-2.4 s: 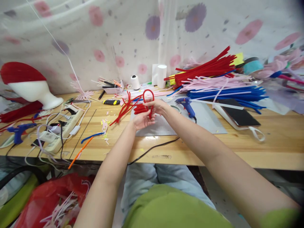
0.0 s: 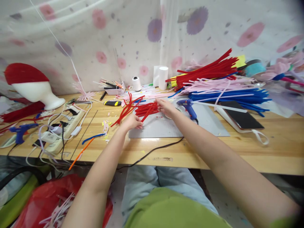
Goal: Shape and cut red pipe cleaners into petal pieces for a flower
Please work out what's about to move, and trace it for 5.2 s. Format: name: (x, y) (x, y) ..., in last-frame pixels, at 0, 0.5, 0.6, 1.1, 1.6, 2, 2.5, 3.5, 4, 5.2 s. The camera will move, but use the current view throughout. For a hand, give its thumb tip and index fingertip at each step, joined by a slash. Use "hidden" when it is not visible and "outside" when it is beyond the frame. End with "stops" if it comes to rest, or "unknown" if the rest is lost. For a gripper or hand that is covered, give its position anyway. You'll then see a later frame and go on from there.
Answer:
white-handled scissors: (175, 110) (175, 110) (175, 110) (168, 109) (168, 105) (156, 112) (154, 109) (154, 108) hidden (167, 108)
red pipe cleaner: (147, 114) (144, 113) (143, 112) (143, 110) (141, 108) (139, 104) (143, 107) (144, 107) (149, 102) hidden
left hand: (145, 125)/(143, 125) (137, 122)/(136, 121) (143, 120)/(141, 114) (141, 113)/(142, 117) (139, 111)/(140, 114) (137, 107)/(138, 109) (144, 111)/(145, 112) (144, 112)/(146, 114) (148, 108)/(147, 101) (130, 106)/(129, 108)
right hand: (155, 97)/(156, 102) (151, 104)/(154, 105) (149, 104)/(153, 106) (171, 110)/(171, 107) (166, 107)/(167, 110) (157, 101)/(150, 115) (157, 100)/(147, 112) (157, 100)/(152, 109) unknown

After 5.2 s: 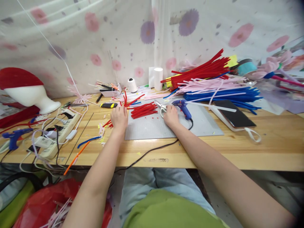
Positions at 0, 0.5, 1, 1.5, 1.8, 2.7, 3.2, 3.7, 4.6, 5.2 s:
white-handled scissors: (162, 109) (169, 111) (169, 111) (169, 111) (169, 111) (169, 111) (169, 111) (161, 112) (153, 109) (143, 116)
red pipe cleaner: hidden (143, 106) (144, 96) (144, 98) (148, 108) (143, 106) (146, 110) (140, 110) (131, 110) (130, 109)
left hand: (126, 108)/(124, 110) (141, 113)/(140, 112) (143, 108)/(146, 109) (146, 108)/(147, 110) (147, 109)/(149, 115) (144, 112)/(144, 118) (147, 113)/(147, 119) unknown
right hand: (167, 112)/(166, 108) (152, 105)/(148, 102) (146, 99)/(140, 102) (143, 100)/(138, 105) (145, 95)/(145, 103) (148, 98)/(144, 101) (146, 102)/(144, 103) (158, 107)/(157, 107) (155, 103)/(152, 111) (148, 104)/(141, 121)

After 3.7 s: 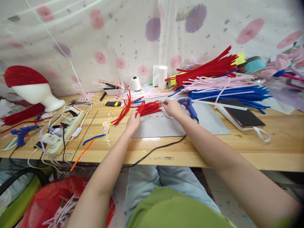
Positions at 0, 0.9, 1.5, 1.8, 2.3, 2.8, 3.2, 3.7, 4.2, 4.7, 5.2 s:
white-handled scissors: (167, 110) (160, 107) (150, 113) (150, 112) (149, 107) (150, 107) (151, 108) (163, 103) (164, 105) (164, 106) (166, 106)
red pipe cleaner: (144, 108) (135, 108) (134, 107) (136, 108) (141, 109) (141, 109) (141, 110) (137, 107) hidden hidden hidden
right hand: (162, 106)/(161, 106) (160, 101)/(157, 109) (153, 102)/(146, 119) (152, 102)/(144, 118) (154, 98)/(145, 111) (155, 97)/(147, 109) (149, 104)/(148, 109) (164, 95)/(160, 106) unknown

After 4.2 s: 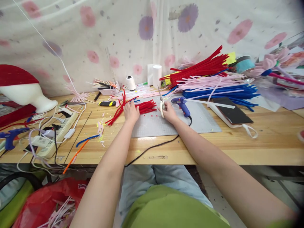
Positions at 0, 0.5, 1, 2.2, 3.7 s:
white-handled scissors: (157, 104) (158, 106) (161, 105) (167, 108) (167, 108)
red pipe cleaner: hidden hidden (113, 91) (141, 96) (146, 102)
left hand: (137, 107)/(133, 101) (118, 114)/(117, 113) (109, 105)/(108, 104) (144, 107)/(147, 108) (151, 114)/(152, 112)

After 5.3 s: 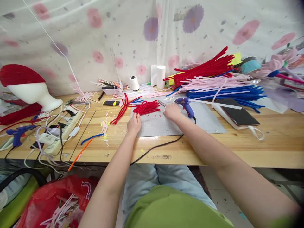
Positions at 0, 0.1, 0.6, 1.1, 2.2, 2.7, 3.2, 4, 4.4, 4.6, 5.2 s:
white-handled scissors: (165, 107) (165, 108) (165, 104) (157, 114) (159, 109) (159, 109) (161, 108) (164, 106) (166, 108) (167, 108) (176, 109)
red pipe cleaner: (141, 107) (141, 108) (139, 107) (139, 109) (147, 111) (146, 111) (139, 109) hidden hidden hidden hidden
left hand: (138, 115)/(139, 115) (138, 115)/(137, 114) (136, 116)/(135, 114) (136, 116)/(135, 116) (144, 118)/(143, 117) (143, 118)/(142, 116) (140, 115)/(138, 112) (124, 114)/(122, 111) (123, 114)/(120, 111) (122, 114)/(119, 112) (137, 109)/(136, 108)
right hand: (165, 111)/(167, 108) (168, 109)/(169, 108) (164, 108)/(165, 105) (160, 104)/(153, 117) (164, 100)/(154, 112) (164, 100)/(156, 112) unknown

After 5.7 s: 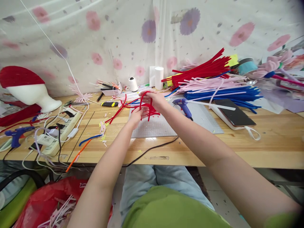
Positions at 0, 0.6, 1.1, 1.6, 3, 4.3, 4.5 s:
white-handled scissors: (175, 108) (175, 108) (175, 108) (175, 108) (158, 106) (149, 108) (149, 108)
red pipe cleaner: (146, 93) (149, 99) (149, 101) (150, 110) (134, 109) (141, 110) (141, 110)
left hand: (143, 108)/(147, 108) (151, 113)/(155, 112) (152, 111)/(154, 112) unknown
right hand: (146, 94)/(142, 94) (147, 95)/(144, 97) (148, 95)/(145, 96) (156, 89)/(155, 98) (155, 108)/(159, 107) (152, 98)/(144, 111) (154, 97)/(146, 110)

